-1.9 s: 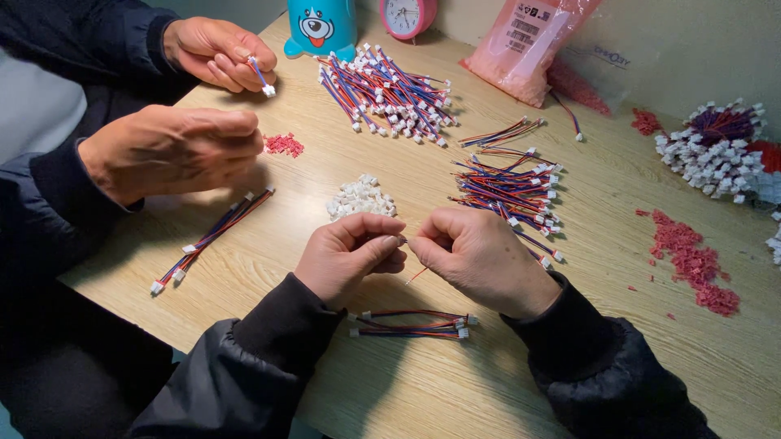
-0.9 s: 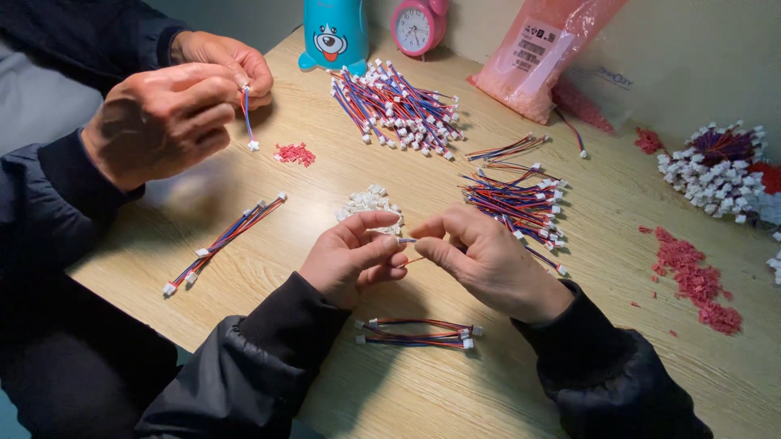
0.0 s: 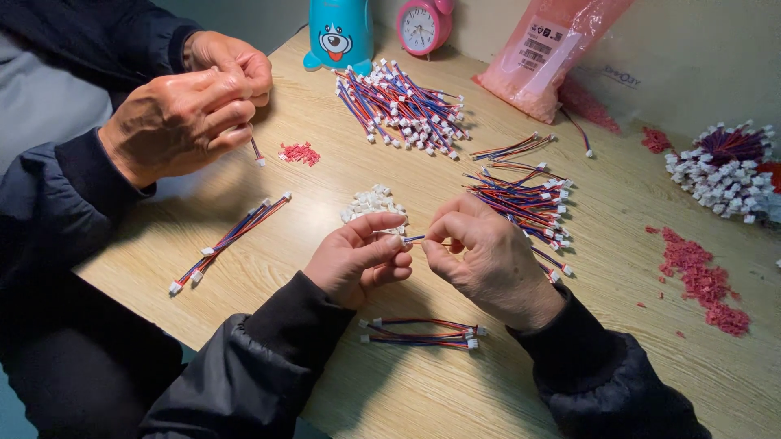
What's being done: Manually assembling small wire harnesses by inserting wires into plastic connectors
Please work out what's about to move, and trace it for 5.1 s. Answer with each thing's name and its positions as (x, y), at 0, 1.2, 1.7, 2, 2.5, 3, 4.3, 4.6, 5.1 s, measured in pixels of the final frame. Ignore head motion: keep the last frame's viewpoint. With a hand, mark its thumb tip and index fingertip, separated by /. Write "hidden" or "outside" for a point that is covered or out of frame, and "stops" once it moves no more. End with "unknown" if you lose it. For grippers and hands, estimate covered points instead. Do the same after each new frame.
red and blue wire harness: (417, 241) (440, 317) stops
red and blue wire harness: (519, 150) (519, 150) (519, 150) (561, 154) (518, 243) (474, 236) (416, 232) (411, 254) (442, 232)
left hand: (398, 240)/(401, 222) (396, 303)/(407, 296) (388, 309)/(397, 302) (384, 302)/(399, 281) (541, 254)/(541, 235) (416, 243)/(418, 245) (405, 233)/(405, 239) (395, 249)/(402, 251) (400, 208)/(398, 206)
right hand: (425, 245)/(431, 247) (575, 196)/(570, 190) (563, 188)/(560, 177) (593, 170)/(591, 165) (551, 252)/(547, 241) (539, 241)/(532, 246) (427, 231)/(424, 238) (416, 257)/(409, 257) (446, 227)/(447, 229)

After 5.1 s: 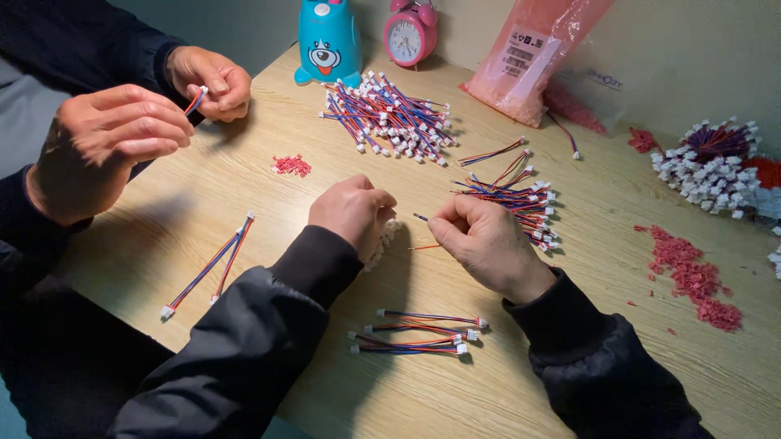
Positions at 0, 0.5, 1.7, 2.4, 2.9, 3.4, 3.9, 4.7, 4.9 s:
red and blue wire harness: (430, 232) (428, 232) (405, 241) stops
left hand: (389, 211)/(388, 209) (390, 212)/(384, 215) (382, 233)/(385, 220) (379, 232)/(377, 226) (381, 233)/(376, 226) (382, 236)/(378, 227) (386, 238)/(381, 229) (388, 239)/(391, 230) (384, 236)/(388, 226)
right hand: (432, 227)/(434, 229) (434, 227)/(434, 229) (407, 239)/(407, 241) (408, 243)/(409, 249) (406, 241)/(411, 247) (410, 241)/(412, 250) (407, 246)/(413, 255) (411, 244)/(412, 246) (412, 240)/(413, 244)

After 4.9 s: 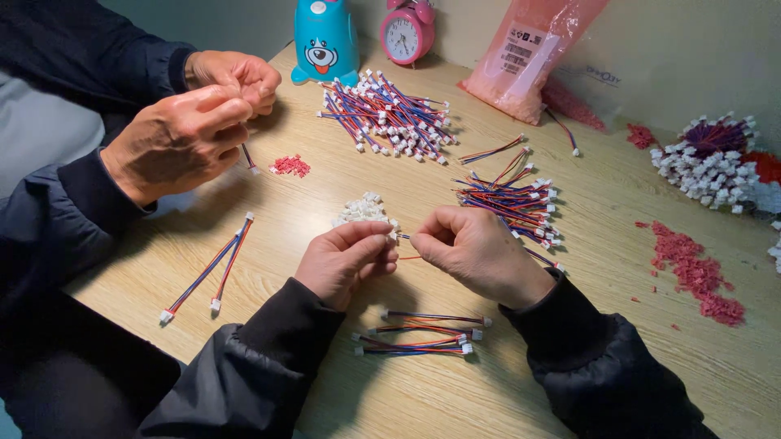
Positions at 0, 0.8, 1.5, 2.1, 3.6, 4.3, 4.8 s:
red and blue wire harness: (411, 246) (409, 248) (418, 184) (425, 193) (429, 205) (423, 210) (428, 197)
small white plastic connector: (394, 235) (396, 237) (403, 207) (409, 183) (417, 195) stops
left hand: (386, 237)/(390, 227) (393, 238)/(394, 238) (406, 173)/(410, 177) (405, 175)/(407, 179) (413, 193)/(417, 186) (415, 198)/(418, 190) (412, 190)/(408, 174)
right hand: (416, 242)/(417, 245) (415, 242)/(414, 249) (423, 185)/(425, 185) (428, 186)/(430, 192) (431, 198)/(430, 200) (426, 198)/(425, 201) (430, 196)/(430, 195)

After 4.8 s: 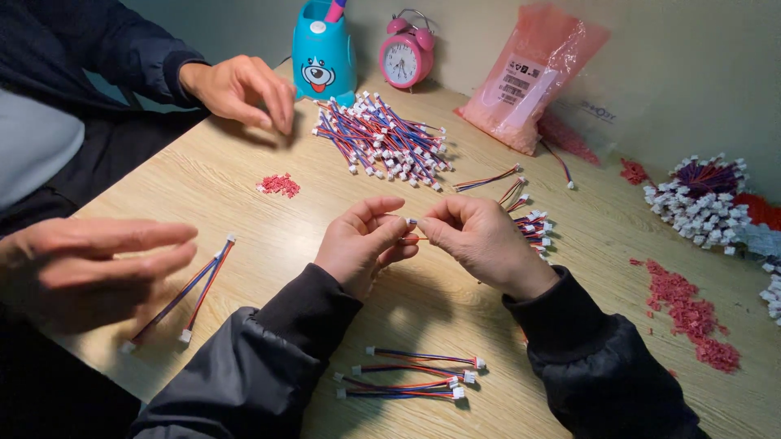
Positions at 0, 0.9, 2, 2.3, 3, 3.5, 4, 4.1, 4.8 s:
red and blue wire harness: (420, 228) (417, 221) (420, 227) (423, 228) (440, 337) (429, 359) stops
small white plastic connector: (409, 222) (404, 218) (406, 224) (408, 227) hidden hidden hidden hidden (371, 360)
red and blue wire harness: (488, 179) (488, 179) (488, 179) (488, 179) (488, 179) (488, 179) (487, 171) (496, 161) (511, 276)
left hand: (404, 221)/(400, 204) (398, 218)/(404, 212) (404, 221)/(411, 216) (406, 224)/(414, 220) (385, 339)/(393, 334) (376, 360)/(386, 345) (382, 379)/(399, 367) (376, 348)/(396, 329) (490, 266)/(492, 261)
right hand: (423, 229)/(423, 227) (415, 231)/(415, 224) (428, 227)/(439, 234) (426, 226)/(438, 235) (579, 175)/(581, 177) (551, 164)/(543, 160) (512, 178)/(510, 178) (524, 166)/(521, 167) (516, 284)/(507, 265)

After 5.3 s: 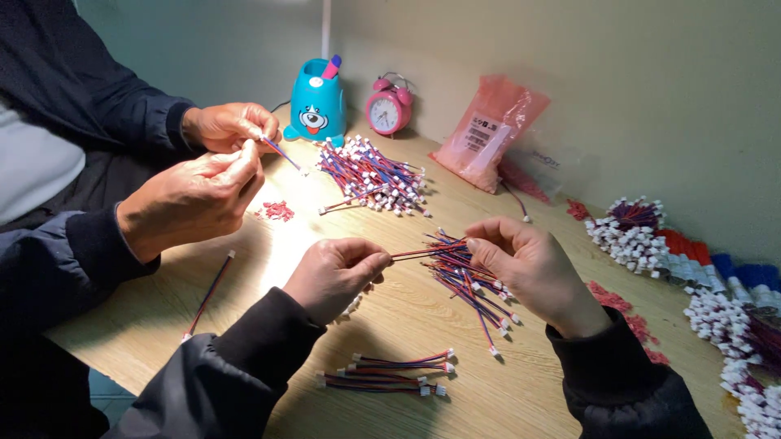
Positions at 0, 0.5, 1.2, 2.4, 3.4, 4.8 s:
red and blue wire harness: (425, 252) (387, 251) (385, 246) (384, 240) (415, 225) (410, 228)
left hand: (385, 261)/(391, 262) (386, 254)/(391, 256) (378, 254)/(379, 254) (374, 244)/(375, 248) (349, 206)/(346, 197) (364, 189)/(360, 199)
right hand: (467, 244)/(462, 235) (394, 255)/(397, 264) (395, 255)/(396, 263) (392, 243)/(389, 248) (414, 232)/(411, 240) (412, 238)/(408, 240)

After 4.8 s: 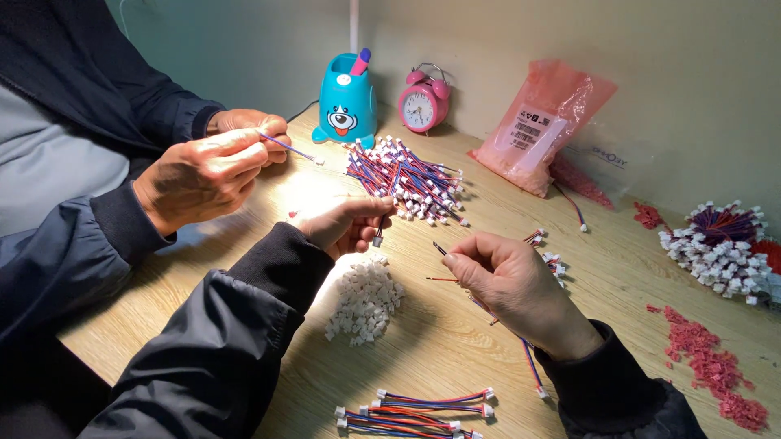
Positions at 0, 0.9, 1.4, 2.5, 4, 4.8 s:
red and blue wire harness: (444, 261) (441, 269) (440, 272) (436, 261) (485, 288) (437, 304)
red and blue harness with two white plugs: (384, 217) (393, 202) (377, 224) (394, 316) (410, 413) (410, 413)
left hand: (395, 202)/(392, 212) (402, 191)/(400, 206) (384, 212)/(387, 221) (388, 305)/(388, 324) (401, 288)/(390, 292) (422, 294)/(421, 283)
right hand: (449, 263)/(444, 264) (446, 270)/(441, 271) (445, 271)/(441, 274) (436, 258)/(423, 257) (487, 284)/(485, 295) (443, 308)/(441, 312)

